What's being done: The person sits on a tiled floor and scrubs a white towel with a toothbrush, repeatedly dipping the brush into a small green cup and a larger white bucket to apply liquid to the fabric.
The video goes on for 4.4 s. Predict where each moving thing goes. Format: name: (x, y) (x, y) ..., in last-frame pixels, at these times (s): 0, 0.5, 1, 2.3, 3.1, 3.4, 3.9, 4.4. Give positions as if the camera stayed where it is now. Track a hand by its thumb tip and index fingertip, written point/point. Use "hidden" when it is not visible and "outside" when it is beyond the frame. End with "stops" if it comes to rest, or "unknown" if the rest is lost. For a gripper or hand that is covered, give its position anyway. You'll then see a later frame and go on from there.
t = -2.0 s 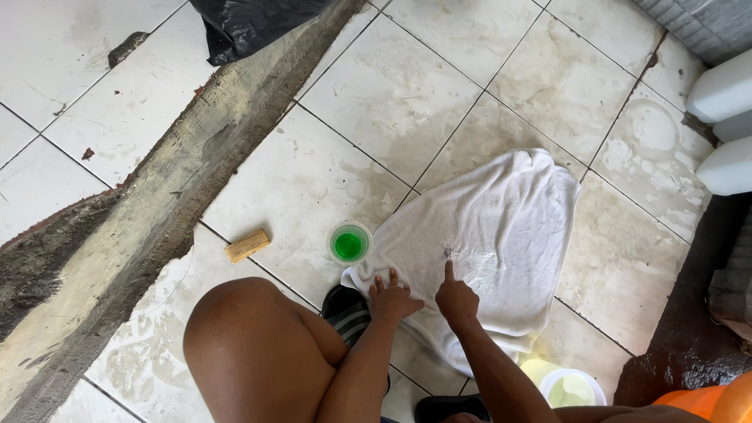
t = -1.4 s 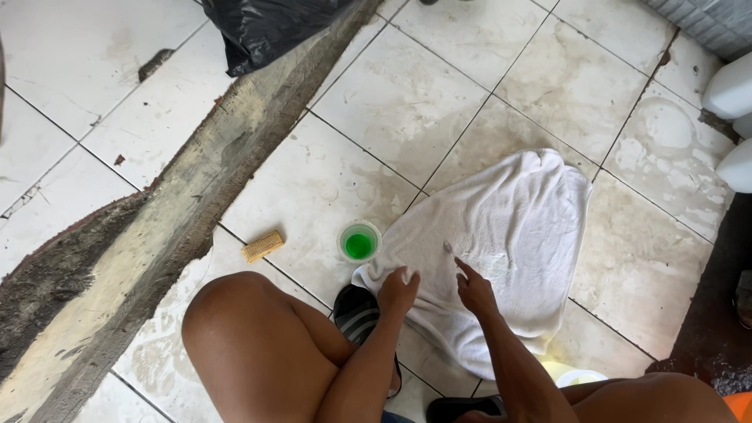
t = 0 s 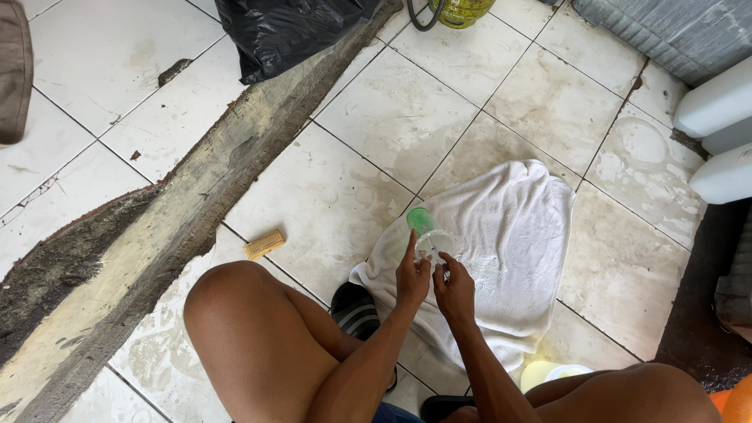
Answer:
clear plastic cup of green liquid: (428, 236) (418, 228) (385, 218) (375, 223) stops
toothbrush: (438, 260) (453, 250) (479, 254) (460, 250) (463, 247) (460, 256) (458, 257) (463, 247)
left hand: (423, 260)/(412, 230) (416, 244)/(398, 224) (392, 230)/(367, 218) (426, 294)/(413, 278) stops
right hand: (439, 265)/(440, 254) (469, 264)/(459, 254) (491, 270)/(487, 263) (456, 271)/(457, 258) (462, 268)/(461, 254) (462, 276)/(460, 263) (467, 272)/(462, 261) (466, 266)/(462, 253)

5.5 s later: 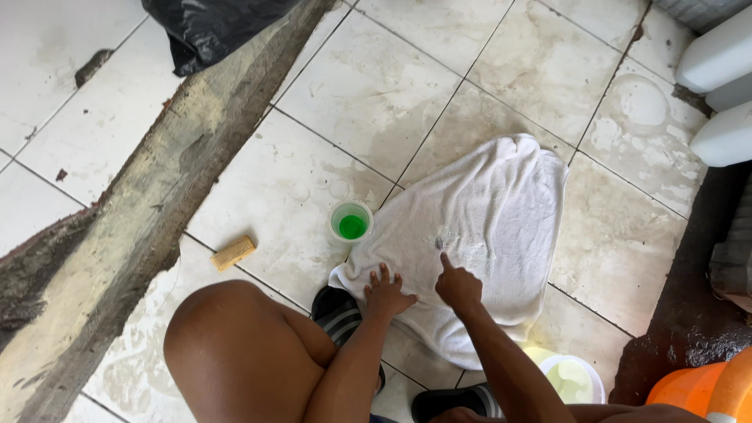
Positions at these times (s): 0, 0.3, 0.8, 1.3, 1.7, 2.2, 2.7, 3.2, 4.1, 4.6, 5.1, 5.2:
toothbrush: (442, 251) (444, 242) (442, 249) (442, 241) (441, 244) (450, 239) (438, 242) (439, 255) (494, 270) (481, 261) stops
left hand: (417, 295)/(398, 274) (416, 294)/(397, 274) (416, 294)/(397, 274) (419, 294)/(397, 274) (418, 294)/(398, 275) (421, 292)/(398, 272) (422, 291)/(398, 273) (421, 291)/(399, 274) (423, 292)/(397, 274) (428, 297)/(397, 276) stops
right hand: (445, 271)/(442, 253) (447, 262)/(444, 247) (441, 269)/(438, 249) (442, 262)/(440, 240) (443, 264)/(440, 243) (452, 265)/(447, 240) (441, 260)/(440, 241) (446, 275)/(445, 254) (482, 286)/(482, 267) (476, 281)/(478, 259) stops

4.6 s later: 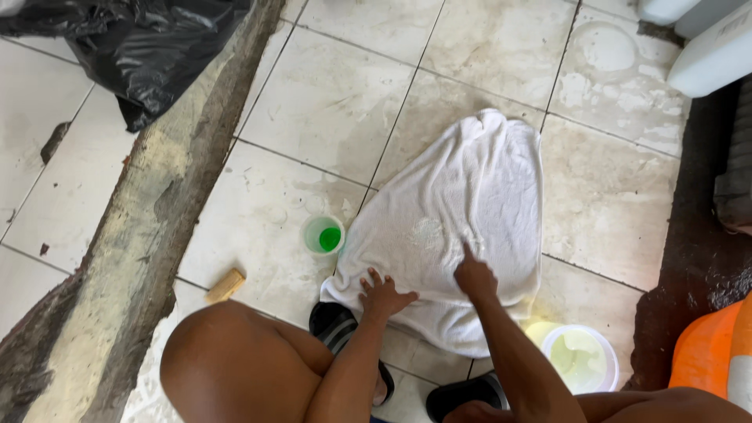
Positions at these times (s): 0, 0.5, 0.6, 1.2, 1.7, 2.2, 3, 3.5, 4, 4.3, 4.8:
toothbrush: (465, 247) (460, 254) (464, 250) (465, 244) (462, 255) (470, 252) (478, 247) (475, 250) (449, 291) (461, 288) (483, 270)
left hand: (418, 293)/(387, 277) (420, 290)/(387, 275) (421, 290)/(387, 274) (414, 289)/(389, 274) (413, 289)/(388, 273) (413, 291)/(388, 275) (414, 289)/(389, 274) (416, 289)/(389, 274) (411, 304)/(387, 276) (383, 301)/(379, 292) (396, 302)/(389, 286)
right hand: (463, 268)/(463, 245) (463, 277)/(462, 251) (467, 273)/(465, 248) (463, 271)/(466, 246) (465, 275)/(464, 249) (466, 273)/(464, 251) (466, 265)/(468, 245) (467, 269)/(466, 247) (449, 305)/(460, 294) (463, 304)/(465, 293) (475, 288)/(476, 280)

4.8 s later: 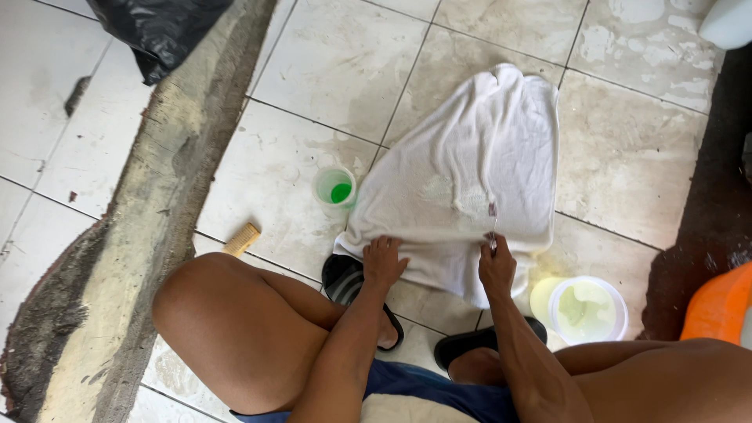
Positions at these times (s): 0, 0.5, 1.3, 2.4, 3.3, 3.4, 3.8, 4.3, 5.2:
toothbrush: (492, 228) (488, 262) (476, 267) (554, 213) (469, 217) (471, 215) (469, 208) (469, 213) (472, 202)
left hand: (405, 261)/(398, 246) (405, 254)/(403, 257) (411, 274)/(402, 279) (424, 219)/(429, 202) (428, 260)/(418, 234) stops
right hand: (484, 245)/(485, 239) (478, 286)/(488, 282) (481, 292)/(493, 294) (539, 230)/(539, 237) (472, 237)/(473, 217) (475, 236)/(472, 216) (477, 230)/(475, 208) (473, 236)/(473, 213) (474, 229)/(472, 206)

